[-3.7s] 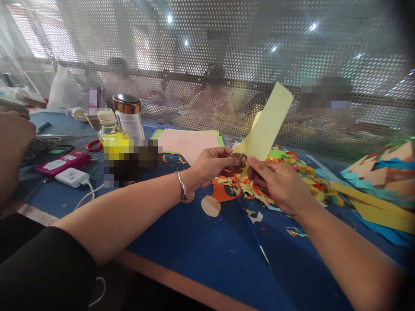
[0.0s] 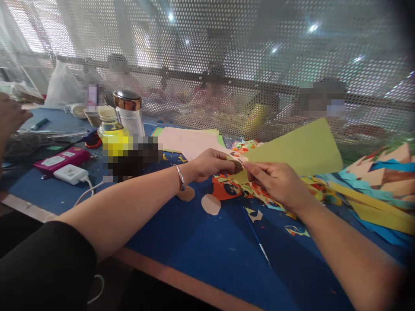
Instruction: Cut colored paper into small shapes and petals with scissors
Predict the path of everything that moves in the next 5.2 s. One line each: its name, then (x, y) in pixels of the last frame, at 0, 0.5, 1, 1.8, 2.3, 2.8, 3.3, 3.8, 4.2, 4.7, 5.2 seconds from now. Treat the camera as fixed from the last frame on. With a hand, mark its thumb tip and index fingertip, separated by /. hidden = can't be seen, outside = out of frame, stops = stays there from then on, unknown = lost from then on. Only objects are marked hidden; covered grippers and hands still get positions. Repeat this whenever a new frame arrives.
pale yellow paper sheet: (301, 151) (320, 173) (325, 180) (314, 179) (321, 182) (325, 184) (330, 185) stops
dark red-handled scissors: (252, 175) (258, 166) (262, 169) (256, 174) stops
left hand: (235, 171)/(239, 171) (242, 178)/(240, 172) (246, 159)/(241, 162) (246, 159)/(243, 162) (245, 160)/(242, 163) (245, 162)/(242, 165) (244, 162)/(242, 165) (242, 162)/(240, 164) (241, 160)/(239, 164) (242, 160)/(240, 163) (243, 164)/(241, 169)
right hand: (242, 165)/(254, 185) (239, 168)/(242, 171) (261, 151)/(252, 167) (251, 156)/(254, 178) (251, 158)/(256, 180) (251, 159)/(258, 181) stops

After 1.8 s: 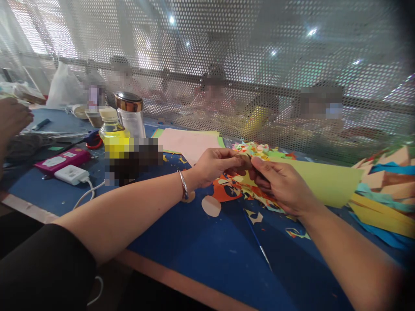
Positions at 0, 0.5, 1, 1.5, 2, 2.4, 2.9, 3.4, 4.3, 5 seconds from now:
pale yellow paper sheet: (314, 181) (321, 184) (326, 187) (331, 188) (331, 187) (331, 187) (331, 187) (332, 187) (336, 192) (344, 197)
round wooden disc template: (242, 162) (242, 161) (241, 163) (240, 162) (239, 161) (239, 161) (239, 162) (241, 164) (240, 167) (237, 204)
left hand: (246, 161)/(243, 164) (246, 161)/(243, 165) (246, 164)/(243, 166) (245, 164)/(242, 166) (243, 163)/(241, 166) (242, 162)/(240, 165) (243, 162)/(241, 165) (243, 166)/(242, 170) (244, 170)/(239, 175) (246, 196)/(245, 194)
right hand: (252, 158)/(255, 180) (252, 160)/(257, 182) (251, 161)/(258, 183) (251, 162)/(260, 183) (251, 163)/(259, 182) (251, 163)/(259, 182) (249, 164)/(258, 182) (250, 164)/(260, 183) (248, 167)/(253, 182) unknown

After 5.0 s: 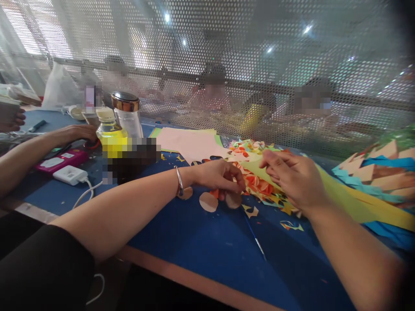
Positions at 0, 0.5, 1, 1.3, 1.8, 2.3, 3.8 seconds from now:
pale yellow paper sheet: (333, 188) (338, 191) (261, 123) (208, 132) (206, 151) stops
round wooden disc template: (233, 200) (228, 211) stops
dark red-handled scissors: hidden hidden hidden (250, 190) (252, 194) (268, 214) (268, 214)
pink paper circle: (208, 202) (208, 202) (208, 202) (208, 202) (208, 202) (210, 203) (238, 176)
left hand: (242, 192)/(241, 190) (248, 175)/(252, 169) (220, 128)/(224, 126) (191, 142)/(195, 144) (207, 186)/(205, 182) (208, 200)/(207, 195) (243, 188)/(241, 187)

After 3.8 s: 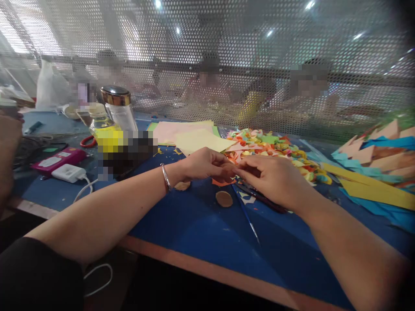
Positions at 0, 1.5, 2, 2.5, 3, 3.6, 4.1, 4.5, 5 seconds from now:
pink paper circle: (232, 165) (230, 161) (233, 165) (235, 166) (233, 156) (235, 156) (237, 155) stops
left hand: (238, 176)/(236, 176) (234, 170)/(229, 171) (232, 172)/(228, 166) (229, 170)/(224, 165) (233, 158)/(228, 159) (238, 154)/(230, 154) (239, 155)/(230, 155) (246, 160)/(236, 157) (244, 160)/(235, 158)
right hand: (233, 171)/(241, 177) (230, 169)/(237, 174) (235, 174)/(242, 178) (240, 170)/(245, 174) (238, 167)/(232, 163) (239, 164)/(237, 164) (239, 163)/(238, 164) (239, 160)/(241, 163) (240, 161)/(242, 164)

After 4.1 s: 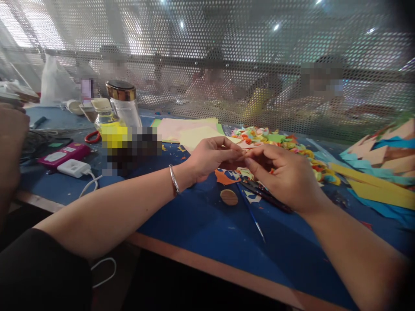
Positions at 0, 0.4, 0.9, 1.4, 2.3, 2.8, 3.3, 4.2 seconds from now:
left hand: (246, 153)/(237, 153) (254, 158)/(243, 155) (251, 158)/(242, 156) (249, 159)/(241, 157) (255, 168)/(242, 170) (259, 172)/(242, 172) (259, 167)/(241, 173) (230, 198)/(224, 191)
right hand: (246, 161)/(244, 162) (246, 158)/(248, 161) (247, 158)/(248, 162) (245, 159)/(246, 157) (246, 158)/(252, 164) (245, 159)/(250, 166) (246, 160)/(254, 171) (244, 164)/(248, 172)

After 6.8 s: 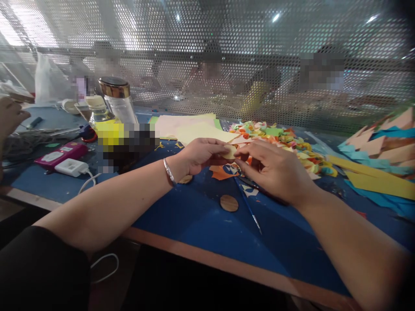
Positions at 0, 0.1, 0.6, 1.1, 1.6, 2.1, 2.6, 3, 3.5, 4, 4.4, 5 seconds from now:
small yellow paper circle: (230, 152) (231, 152) (236, 154) (238, 151) (239, 151) (234, 154) (240, 155) (239, 153) (240, 152) (237, 156) (232, 155) (237, 153)
left hand: (230, 150)/(230, 150) (231, 152)/(232, 152) (245, 159)/(242, 159) (245, 154)/(241, 157) (242, 152)/(240, 155) (232, 161)/(227, 161) (238, 161)/(229, 162) (236, 158)/(228, 159) (229, 155)/(224, 156) (236, 162)/(237, 158) (235, 149)/(230, 149) (241, 151)/(238, 155)
right hand: (239, 160)/(235, 160) (240, 159)/(237, 161) (244, 156)/(247, 162) (243, 156)/(248, 162) (242, 155)/(245, 160) (241, 157)/(245, 162) (239, 160)/(243, 165) (246, 159)/(252, 164) (248, 159)/(254, 165) (242, 161)/(246, 165) (239, 160)/(236, 157) (244, 156)/(245, 160)

